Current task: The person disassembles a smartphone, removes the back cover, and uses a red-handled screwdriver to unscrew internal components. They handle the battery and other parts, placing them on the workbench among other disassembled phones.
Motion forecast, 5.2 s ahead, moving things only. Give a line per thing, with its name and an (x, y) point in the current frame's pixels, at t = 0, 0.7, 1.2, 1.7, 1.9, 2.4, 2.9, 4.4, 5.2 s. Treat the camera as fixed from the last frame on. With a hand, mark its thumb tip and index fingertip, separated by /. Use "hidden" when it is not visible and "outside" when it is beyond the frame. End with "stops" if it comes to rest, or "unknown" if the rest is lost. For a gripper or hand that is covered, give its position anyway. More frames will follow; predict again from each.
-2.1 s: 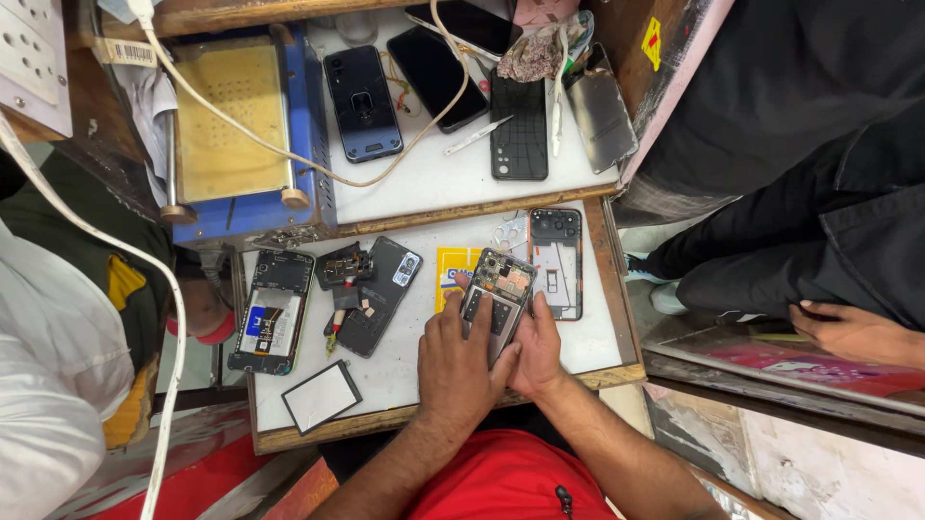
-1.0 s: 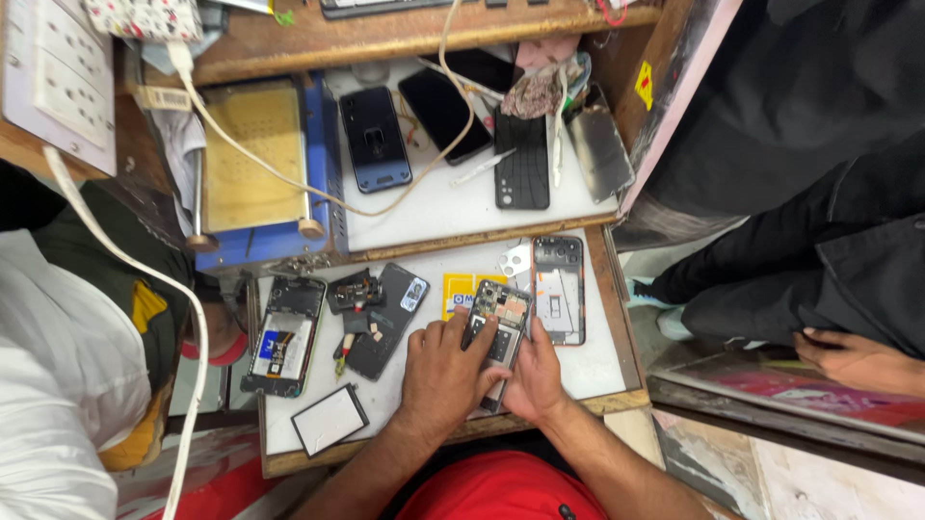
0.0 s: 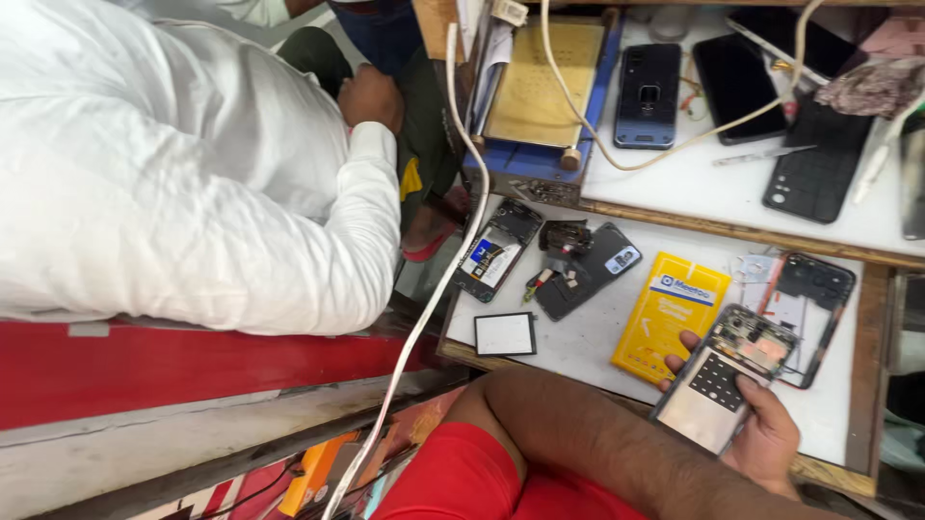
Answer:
opened smartphone with silver battery: (723, 381) (709, 374) (673, 418) (686, 427) (690, 419) (700, 418) (730, 444) (683, 438) (678, 443)
black motherboard cover plate: (565, 237) (565, 237) (565, 237) (565, 237) (565, 237) (565, 237) (585, 225) (709, 343) (721, 371)
left hand: (606, 253)/(599, 249) (681, 372)/(679, 377) (665, 393)/(665, 399) (657, 359)/(647, 354) (589, 292)/(586, 275) (581, 311)/(575, 286) (576, 240)/(566, 212) (698, 330)/(707, 316) (705, 347)/(712, 341)
right hand: (739, 374)/(703, 331) (739, 367)/(710, 323) (761, 382)/(707, 364) (760, 396)/(703, 360) (765, 384)/(705, 348) (780, 382)/(713, 340) (824, 417)/(757, 365) (757, 409)/(665, 372) (750, 423)/(670, 396)

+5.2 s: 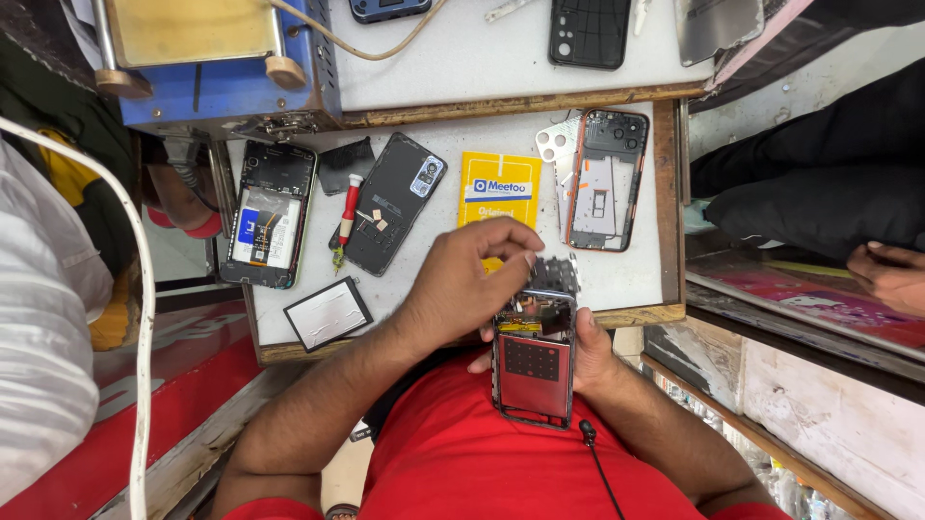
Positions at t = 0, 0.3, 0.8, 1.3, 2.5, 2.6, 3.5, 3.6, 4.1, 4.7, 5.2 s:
opened smartphone with silver battery: (533, 357) (537, 355) (540, 350) (544, 348) (574, 254) (574, 251) (519, 337) (516, 344) (507, 353) (510, 362) (512, 368)
black motherboard cover plate: (549, 276) (544, 295) (546, 297) (550, 297) (613, 206) (614, 207) (541, 296) (534, 304) (526, 317) (527, 332) (530, 338)
left hand: (526, 259)/(533, 247) (516, 282)/(532, 272) (526, 314)/(540, 263) (534, 307)/(539, 267) (538, 341)/(527, 272) (536, 343)/(528, 272) (500, 326)/(488, 336) (497, 326)/(488, 332) (493, 316)/(492, 307) (496, 317)/(492, 328) (507, 313)/(501, 324)
right hand: (590, 310)/(516, 309) (596, 304)/(506, 283) (590, 291)/(520, 280) (599, 285)/(521, 259) (645, 226)/(620, 159) (647, 227)/(622, 164) (581, 276)/(530, 270) (570, 285)/(525, 284) (564, 298)/(524, 300) (560, 314)/(524, 312) (548, 318)/(526, 326)

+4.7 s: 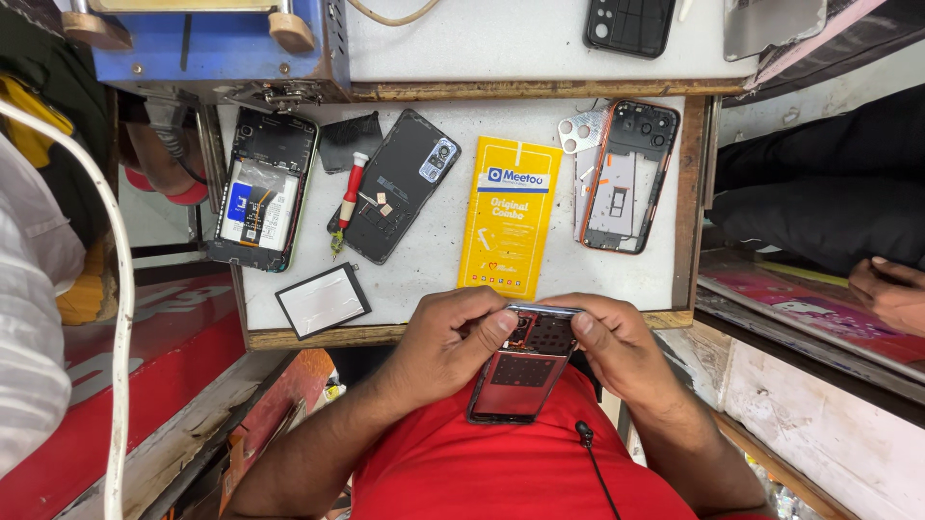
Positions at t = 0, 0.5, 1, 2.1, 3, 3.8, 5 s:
opened smartphone with silver battery: (523, 364) (526, 371) (563, 328) (557, 352) (550, 343) (553, 322) (497, 224)
black motherboard cover plate: (539, 331) (542, 339) (605, 286) (549, 396) (541, 386) (548, 376) hidden
left hand: (514, 318)/(507, 328) (527, 314)/(517, 324) (524, 356)/(528, 321) (540, 313)/(537, 311) (537, 345)/(523, 333) (527, 391)/(541, 326) (478, 217)/(484, 187)
right hand: (578, 316)/(537, 311) (564, 319)/(538, 325) (635, 290)/(602, 274) (601, 291)/(560, 296) (587, 327)/(559, 302) (586, 322)/(554, 284) (533, 262)/(530, 217)

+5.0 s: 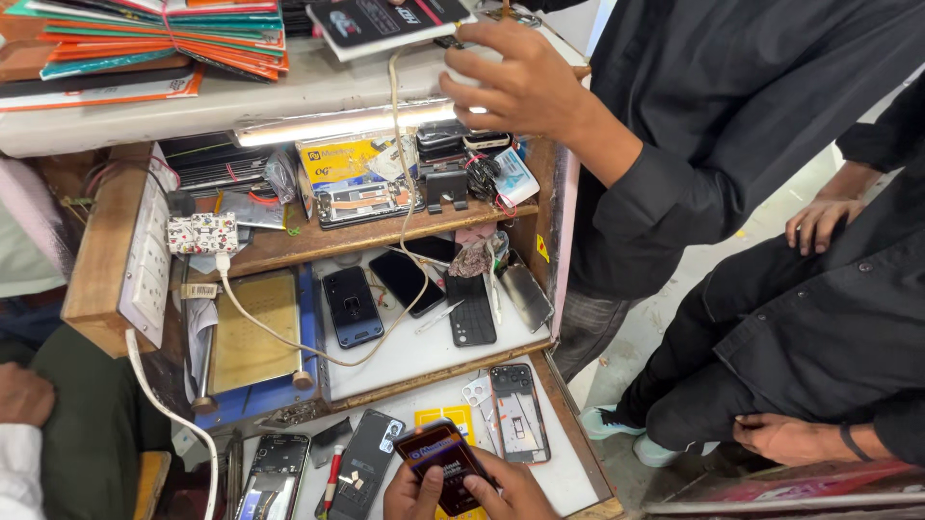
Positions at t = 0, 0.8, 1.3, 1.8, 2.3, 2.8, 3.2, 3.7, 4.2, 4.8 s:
opened smartphone with silver battery: (447, 467) (429, 446) (444, 445) (440, 443) (441, 456) (453, 469) (457, 465) (457, 465) (439, 453) (431, 453)
left hand: (436, 468)/(438, 447) (451, 448)/(409, 418) (482, 470)/(421, 421) (471, 465)/(423, 416) (464, 467)/(419, 421) (480, 485)/(419, 422) (485, 490)/(426, 420) (485, 490)/(429, 420) (474, 476)/(412, 420) (453, 462)/(410, 421)
right hand: (472, 482)/(463, 450) (464, 482)/(465, 445) (460, 454)/(457, 420) (464, 461)/(458, 420) (472, 477)/(466, 446) (488, 477)/(484, 470) (494, 480)/(490, 476) (490, 468)/(488, 464) (474, 471)/(462, 447) (471, 482)/(466, 459)

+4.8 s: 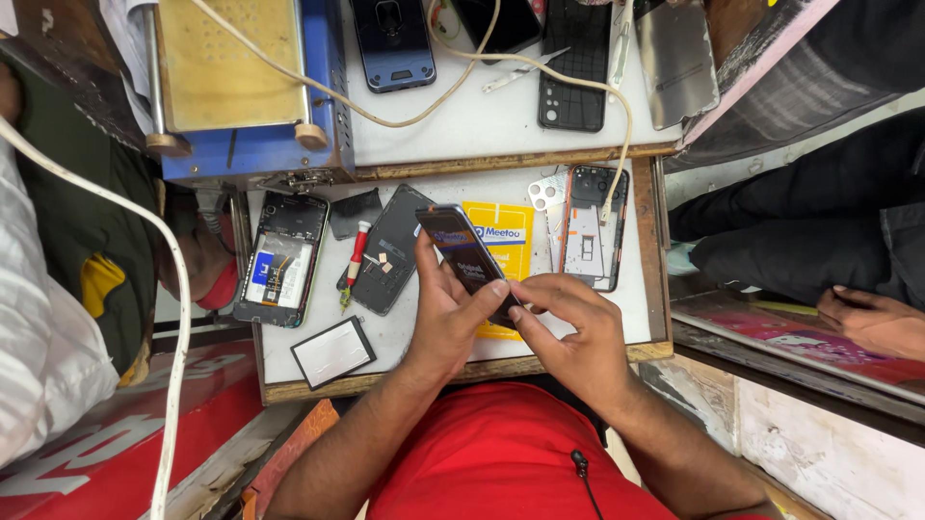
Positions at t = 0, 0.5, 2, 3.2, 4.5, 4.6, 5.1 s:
opened smartphone with silver battery: (470, 266) (470, 269) (534, 304) (528, 324) (534, 326) (532, 325) (533, 312)
left hand: (498, 283)/(442, 215) (496, 287)/(441, 223) (538, 322)/(501, 265) (495, 344)/(494, 324) (545, 349)/(541, 324) (546, 350)/(541, 320) (532, 326)/(525, 299)
right hand: (517, 311)/(518, 287) (517, 316)/(526, 293) (542, 312)/(553, 290) (546, 331)/(546, 312) (551, 322)/(557, 303) (551, 323)/(559, 306) (548, 318)/(564, 300)

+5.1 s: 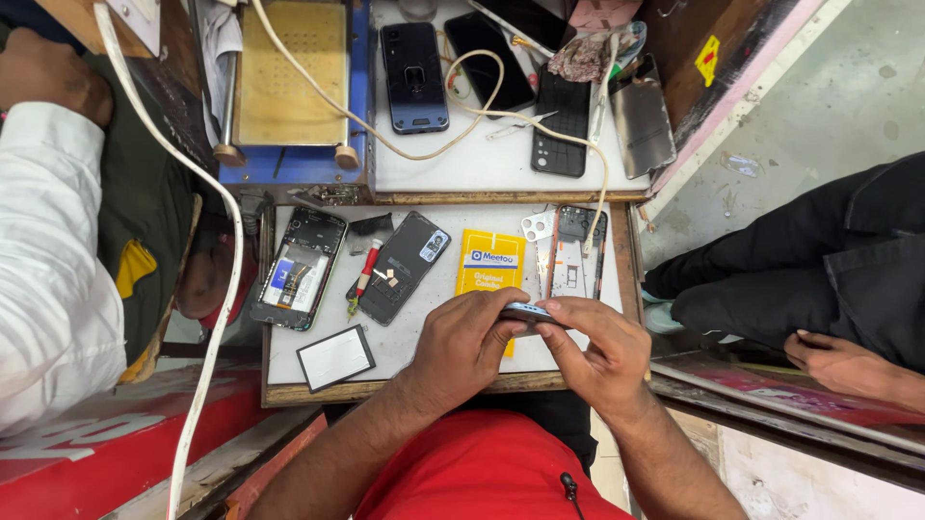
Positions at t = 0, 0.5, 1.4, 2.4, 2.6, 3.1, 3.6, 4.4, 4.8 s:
opened smartphone with silver battery: (528, 313) (539, 323) (482, 314) (490, 287) (490, 288) (493, 293) (478, 300) (491, 295) (491, 295)
black motherboard cover plate: hidden hidden hidden hidden hidden hidden (473, 254) (497, 255) (497, 255)
left hand: (526, 325)/(521, 300) (515, 320)/(523, 303) (470, 314)/(476, 287) (476, 298)/(487, 286) (475, 297)/(487, 285) (475, 305)/(488, 288) (478, 291)/(473, 264) (488, 190)/(474, 177) (421, 183)/(412, 167)
right hand: (542, 324)/(555, 304) (546, 327)/(560, 301) (515, 340)/(540, 310) (509, 324)/(526, 277) (512, 326)/(525, 280) (513, 328)/(527, 281) (517, 343)/(503, 314) (545, 339)/(536, 328) (554, 331)/(546, 333)

